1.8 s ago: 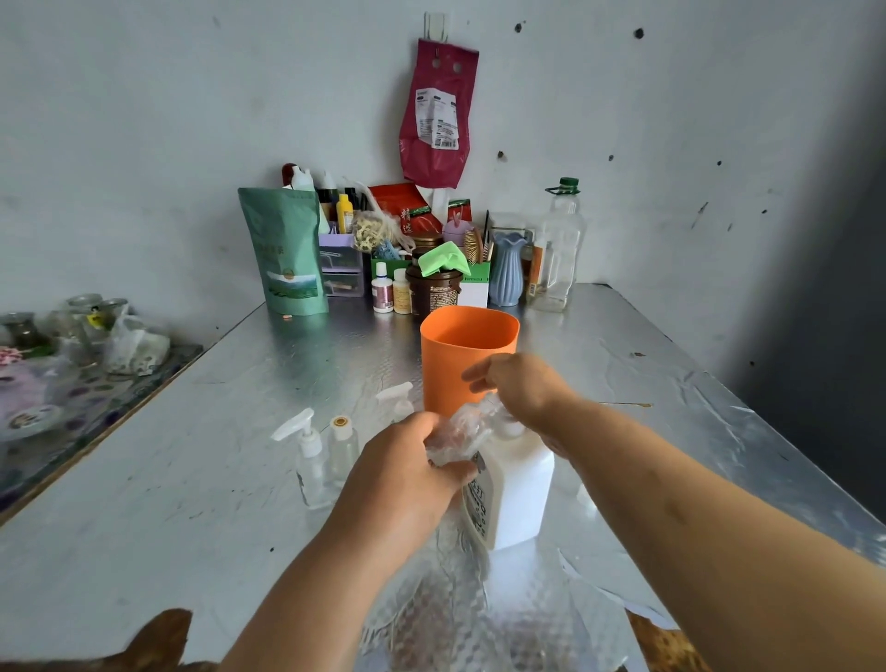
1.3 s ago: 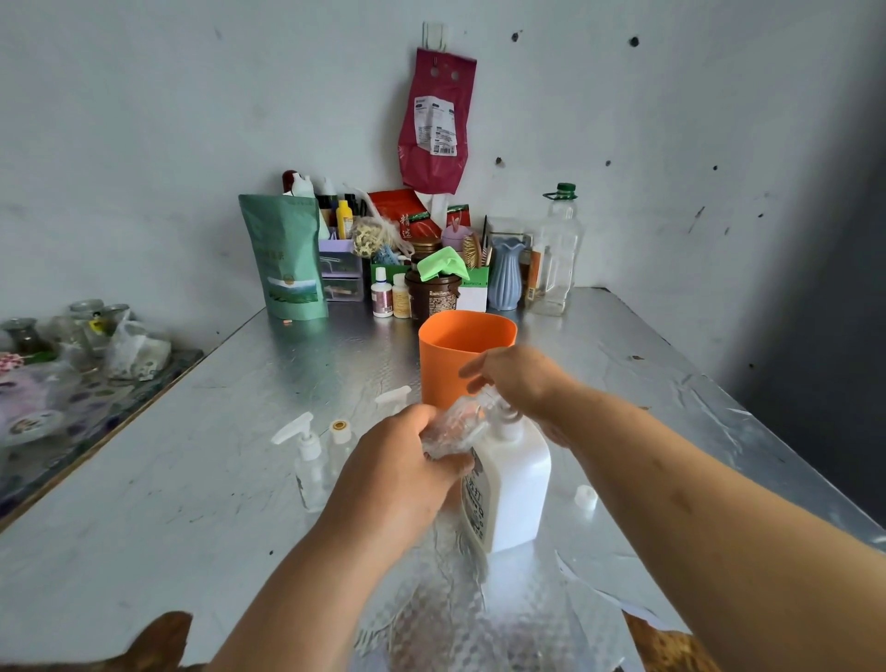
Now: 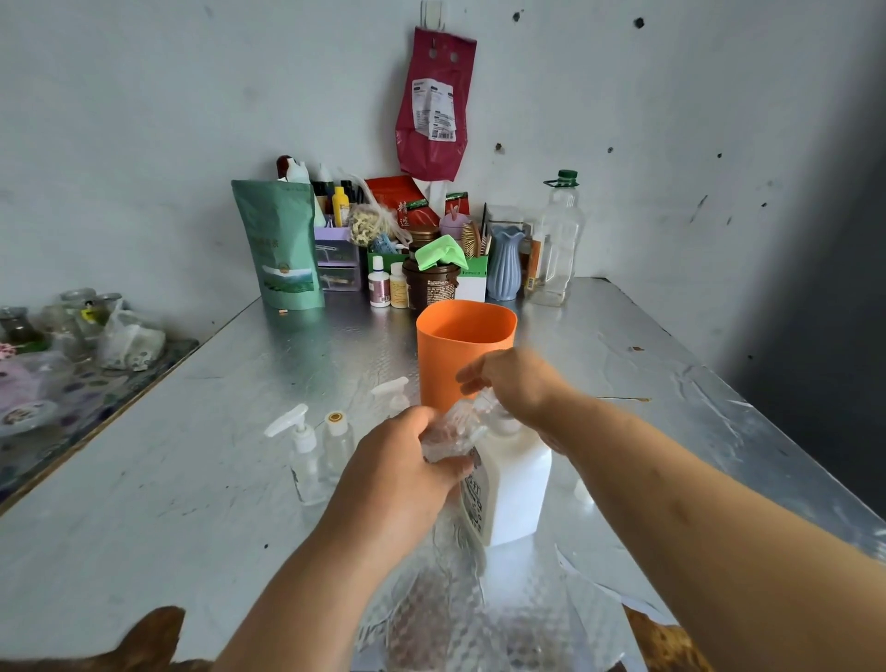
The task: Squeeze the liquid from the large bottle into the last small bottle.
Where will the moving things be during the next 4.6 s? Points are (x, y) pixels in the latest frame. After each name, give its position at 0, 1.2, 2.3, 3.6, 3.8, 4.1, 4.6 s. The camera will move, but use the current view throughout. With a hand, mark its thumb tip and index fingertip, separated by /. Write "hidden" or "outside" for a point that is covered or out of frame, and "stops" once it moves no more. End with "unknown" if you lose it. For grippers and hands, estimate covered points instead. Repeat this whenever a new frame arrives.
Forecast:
right hand: (490, 368)/(456, 374) (489, 360)/(458, 365) (480, 347)/(460, 373) (479, 333)/(461, 370) (486, 337)/(456, 368) (486, 354)/(454, 375) (486, 332)/(457, 369)

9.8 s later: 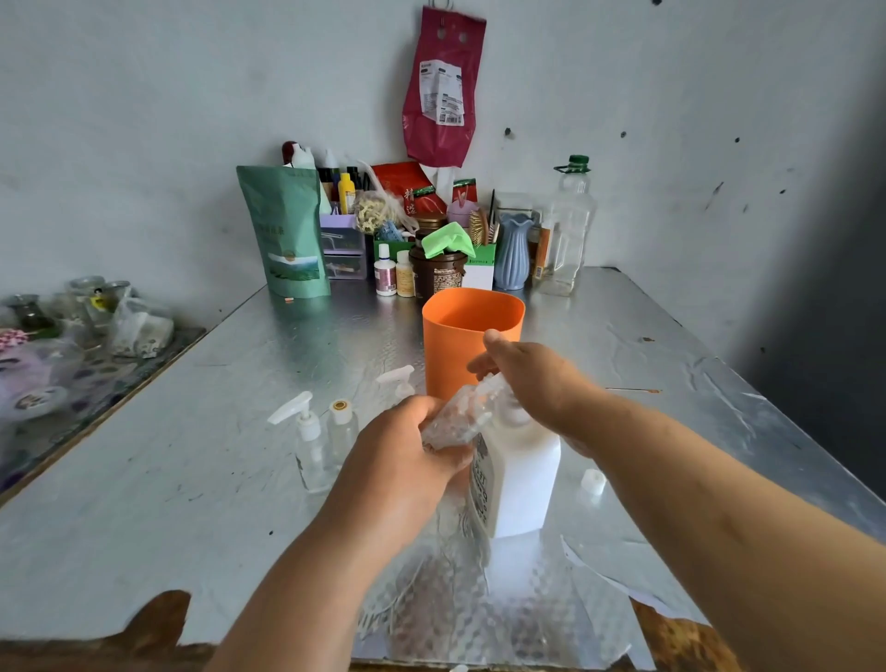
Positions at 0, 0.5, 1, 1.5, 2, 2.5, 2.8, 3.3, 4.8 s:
left hand: (473, 442)/(468, 408) (474, 442)/(466, 401) (468, 450)/(461, 410) (468, 435)/(462, 400) (466, 446)/(458, 410) (469, 433)/(466, 400) (468, 435)/(463, 399) (469, 441)/(463, 407) (435, 426)/(442, 412)

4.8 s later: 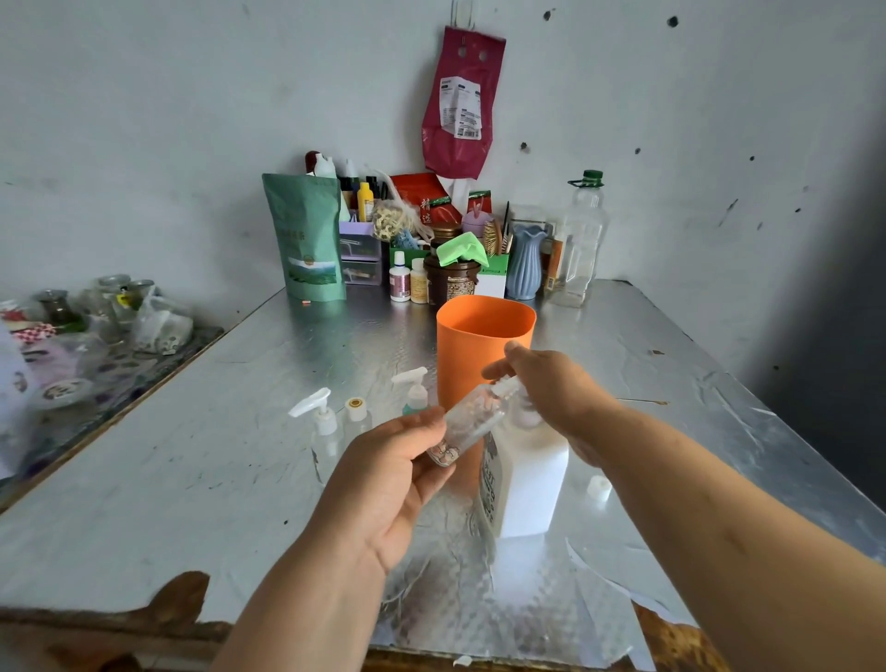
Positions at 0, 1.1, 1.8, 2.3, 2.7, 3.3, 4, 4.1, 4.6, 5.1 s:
left hand: (447, 424)/(454, 411) (447, 434)/(461, 423) (458, 437)/(468, 418) (456, 442)/(464, 421) (458, 437)/(467, 417) (458, 442)/(467, 421) (457, 439)/(466, 419) (457, 440)/(466, 421) (458, 430)/(465, 412) (457, 439)/(468, 421)

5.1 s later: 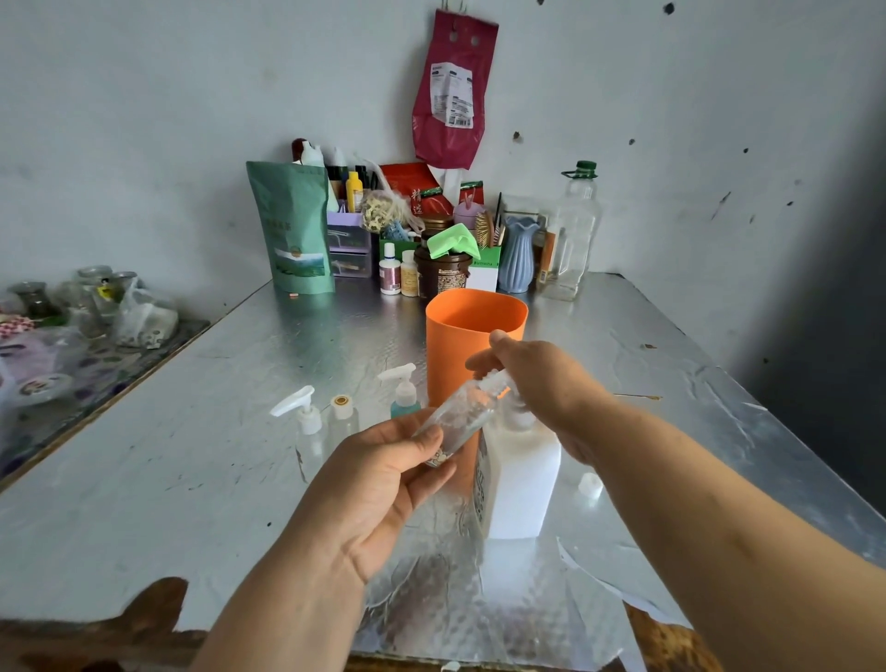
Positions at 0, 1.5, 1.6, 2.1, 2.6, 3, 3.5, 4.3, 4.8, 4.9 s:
right hand: (499, 330)/(462, 366) (507, 338)/(476, 365) (510, 329)/(478, 357) (508, 330)/(469, 365) (511, 325)/(479, 361) (511, 327)/(471, 362) (511, 337)/(476, 368) (506, 335)/(472, 363) stops

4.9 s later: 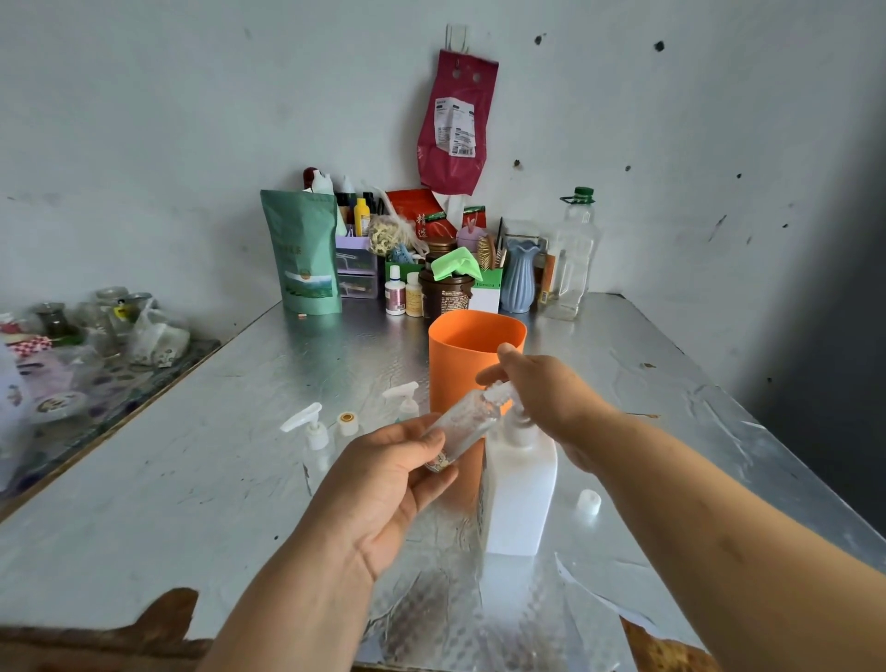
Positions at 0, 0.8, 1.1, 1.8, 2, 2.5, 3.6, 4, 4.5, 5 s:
right hand: (508, 343)/(476, 379) (508, 345)/(479, 377) (508, 343)/(475, 379) (503, 348)/(472, 378) (514, 356)/(484, 373) (502, 351)/(468, 385) (510, 368)/(481, 384) (510, 343)/(482, 373) (505, 346)/(469, 382) (502, 343)/(482, 378)

